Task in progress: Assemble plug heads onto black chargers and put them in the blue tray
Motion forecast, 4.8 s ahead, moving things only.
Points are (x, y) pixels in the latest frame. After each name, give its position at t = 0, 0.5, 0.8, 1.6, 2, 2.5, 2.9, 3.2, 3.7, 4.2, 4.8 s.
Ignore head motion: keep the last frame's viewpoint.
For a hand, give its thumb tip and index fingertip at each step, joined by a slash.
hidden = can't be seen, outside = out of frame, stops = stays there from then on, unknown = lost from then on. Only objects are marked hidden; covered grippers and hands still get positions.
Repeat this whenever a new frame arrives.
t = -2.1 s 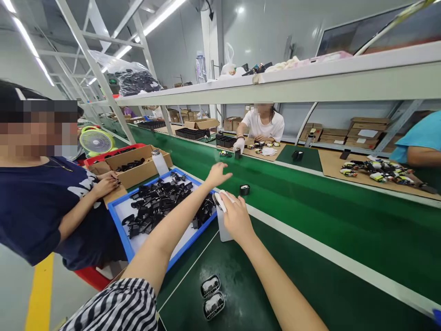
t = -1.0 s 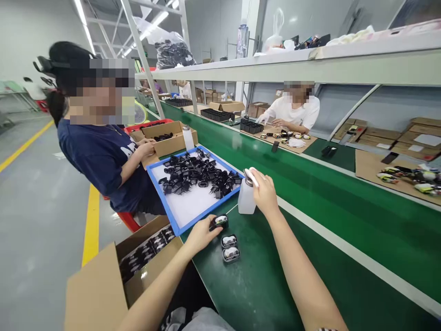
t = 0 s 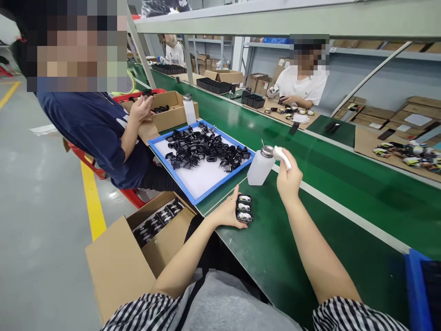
white wiping cloth: (283, 157) (258, 200) (247, 198) (245, 221) (241, 225) (246, 218) (278, 206) (247, 222) (278, 213) (272, 209) (272, 209)
left hand: (246, 228)/(236, 182) (245, 229)/(237, 183) (244, 228)/(235, 182) (244, 230)/(241, 185) (245, 225)/(241, 185) (246, 227)/(241, 186) (246, 229)/(241, 185) (245, 230)/(241, 186) (245, 233)/(242, 187) (225, 171)/(225, 164) (221, 165)/(225, 163)
right hand: (280, 162)/(278, 150) (261, 204)/(250, 196) (252, 200)/(244, 191) (251, 221)/(236, 216) (251, 227)/(235, 218) (252, 222)/(239, 210) (275, 206)/(268, 198) (253, 225)/(236, 216) (275, 207)/(270, 203) (292, 195)/(292, 190) (298, 183)/(296, 180)

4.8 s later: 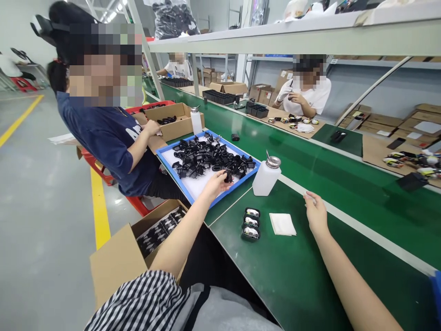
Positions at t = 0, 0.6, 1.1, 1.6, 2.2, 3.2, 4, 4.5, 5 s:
black charger body: (235, 137) (235, 137) (261, 145) (282, 223) (274, 238) stops
black plug head: (227, 177) (226, 211) (227, 208) (223, 213) (256, 219) (254, 206) stops
left hand: (227, 174)/(230, 173) (233, 209)/(230, 211) (231, 206)/(230, 207) (224, 205)/(223, 204) (258, 228)/(256, 210) (249, 213)/(253, 201) (249, 216)/(250, 210) (229, 176)/(224, 170) (232, 178)/(230, 176)
right hand: (306, 194)/(303, 190) (245, 146)/(248, 137) (259, 153)/(259, 145) (274, 232)/(278, 211) (270, 230)/(267, 211) (256, 211)/(252, 201) (254, 212)/(251, 209) (254, 211)/(252, 203) (272, 205)/(268, 194)

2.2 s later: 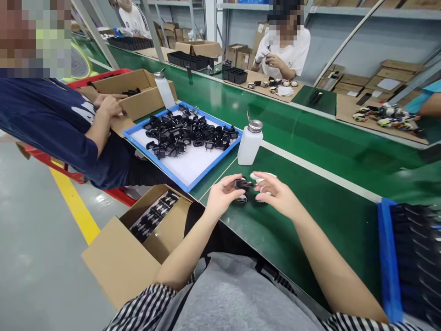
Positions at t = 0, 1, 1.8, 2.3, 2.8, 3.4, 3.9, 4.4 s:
black plug head: (242, 185) (240, 175) stops
black plug head: hidden hidden hidden hidden (212, 149) (232, 188) (242, 187) (243, 186)
left hand: (245, 192)/(242, 177) (236, 183)/(239, 171) (237, 185)/(236, 180) (212, 150)/(205, 145) (214, 151)/(212, 149) (228, 192)/(235, 184) (240, 195)/(241, 183) (241, 195)/(242, 181)
right hand: (256, 192)/(252, 176) (242, 179)/(238, 171) (240, 180)/(237, 179) (240, 180)/(238, 172) (256, 170)/(252, 161) (250, 184)/(249, 181) (245, 189)/(243, 185) (244, 190)/(241, 183)

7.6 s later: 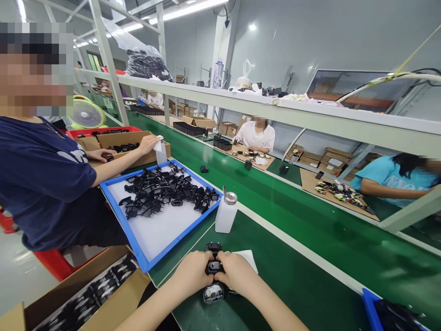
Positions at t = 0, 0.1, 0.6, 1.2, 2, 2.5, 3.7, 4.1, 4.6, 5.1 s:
black charger body: (214, 248) (214, 248) (214, 248) (214, 248) (214, 248) (214, 248) (214, 248) (213, 249) (209, 234) (209, 235)
black charger body: (214, 269) (214, 269) (215, 268) (214, 268) (214, 269) (216, 268) (212, 271) (208, 263) (210, 244) (211, 245)
black charger body: (204, 169) (204, 169) (204, 169) (204, 169) (204, 169) (204, 169) (204, 169) (204, 169) (270, 197) (233, 253)
black plug head: (214, 246) (214, 246) (214, 246) (214, 246) (214, 246) (214, 246) (214, 246) (213, 247) (209, 232) (209, 232)
black plug head: (214, 267) (214, 266) (215, 265) (214, 266) (214, 265) (216, 265) (213, 268) (208, 261) (210, 241) (211, 242)
left hand: (209, 273)/(213, 264) (209, 275)/(214, 265) (210, 277)/(210, 266) (210, 278)/(215, 262) (211, 274)/(210, 266) (208, 277)/(209, 269) (205, 277)/(210, 266) (206, 272)/(206, 231) (213, 251)/(210, 228) (207, 311)/(200, 260)
right hand: (218, 273)/(217, 262) (217, 275)/(217, 263) (215, 279)/(215, 264) (216, 278)/(215, 263) (216, 278)/(215, 262) (215, 281)/(215, 266) (223, 271)/(223, 254) (262, 208)/(272, 202) (261, 209)/(264, 203) (221, 273)/(224, 250)

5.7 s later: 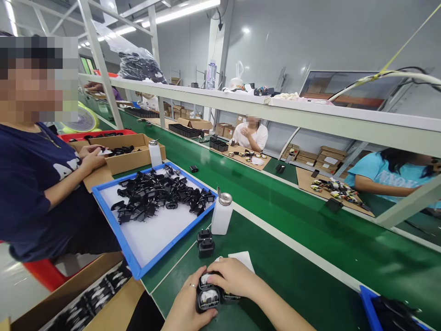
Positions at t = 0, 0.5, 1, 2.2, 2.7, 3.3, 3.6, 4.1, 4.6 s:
white wiping cloth: (242, 261) (240, 269) (242, 268) (221, 281) (220, 303) (258, 250) stops
black charger body: (208, 299) (210, 302) (212, 311) (210, 297) (213, 301) (216, 307) stops
black charger body: (231, 296) (231, 296) (231, 296) (231, 296) (231, 296) (231, 296) (246, 276) (230, 276) (217, 274)
black charger body: (206, 281) (185, 303) (177, 328) (200, 291) (207, 285) (214, 293) stops
left hand: (208, 308)/(205, 268) (208, 329)/(205, 269) (215, 316)/(213, 267) (214, 314)/(205, 247) (211, 310)/(207, 249) (216, 326)/(219, 281) (217, 327)/(220, 281) (222, 328)/(215, 259) outside/(210, 262)
right hand: (208, 278)/(205, 275) (244, 265)/(250, 267) (241, 254)/(238, 254) (233, 276)/(216, 278) (236, 316)/(211, 315) (259, 252)/(260, 246) (247, 277)/(253, 277) (234, 286)/(231, 254) (226, 279)/(221, 255)

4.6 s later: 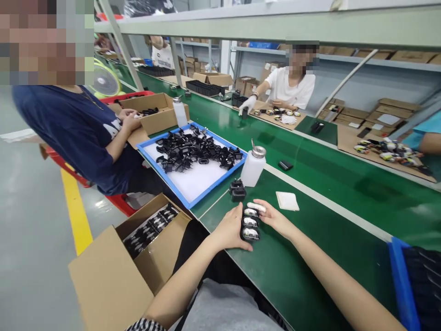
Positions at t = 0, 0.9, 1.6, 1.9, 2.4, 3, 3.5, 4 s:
white wiping cloth: (287, 200) (287, 200) (287, 200) (287, 200) (288, 200) (292, 215) (284, 213) (268, 200)
black charger body: (250, 234) (251, 234) (251, 234) (251, 234) (251, 234) (268, 221) (271, 222) hidden
black charger body: (251, 212) (252, 213) (252, 213) (252, 213) (252, 213) (264, 202) (268, 203) hidden
black charger body: (250, 222) (251, 223) (251, 223) (251, 223) (251, 223) (266, 212) (269, 212) hidden
black charger body: (285, 165) (310, 167) (293, 206) (279, 236) (288, 243) (288, 243) (288, 246) (288, 247)
black plug head: hidden (191, 171) (208, 189) (201, 181) stops
left hand: (250, 251)/(243, 205) (195, 172)/(195, 165) (211, 189)/(212, 183) (205, 183)/(202, 171) (248, 247)/(239, 203) (272, 237)/(261, 193) (273, 248)/(263, 194) (275, 241)/(264, 192)
right hand: (258, 217)/(253, 200) (296, 171)/(306, 161) (277, 209)/(285, 199) (264, 235)/(276, 224) (285, 199)/(287, 192) (297, 212)/(295, 208) (290, 211)/(286, 206) (267, 206)/(256, 197)

